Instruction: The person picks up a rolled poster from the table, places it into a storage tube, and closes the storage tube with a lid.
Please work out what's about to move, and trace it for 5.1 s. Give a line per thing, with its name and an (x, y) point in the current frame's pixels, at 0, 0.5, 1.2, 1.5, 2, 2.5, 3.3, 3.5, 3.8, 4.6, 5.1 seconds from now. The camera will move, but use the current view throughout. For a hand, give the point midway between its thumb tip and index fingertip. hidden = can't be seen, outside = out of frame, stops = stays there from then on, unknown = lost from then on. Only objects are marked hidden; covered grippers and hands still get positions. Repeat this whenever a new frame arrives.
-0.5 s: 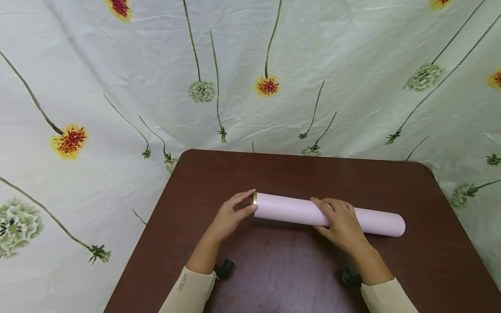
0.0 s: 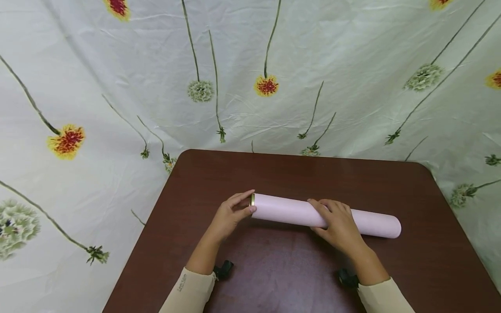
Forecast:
pink storage tube: (327, 217) (323, 219) (314, 217) (313, 217) (313, 216) (311, 216) (311, 214) (310, 214) (309, 215) (294, 203) (293, 206)
gold tube lid: (253, 204) (247, 207) (240, 206) (239, 206) (238, 206) (235, 205) hidden hidden hidden hidden hidden
left hand: (246, 199) (252, 202) (245, 198) (244, 199) (244, 199) (241, 199) (240, 199) (240, 200) (238, 200) (221, 188) (220, 194)
right hand: (300, 214) (295, 217) (322, 209) (347, 209) (367, 213) unknown

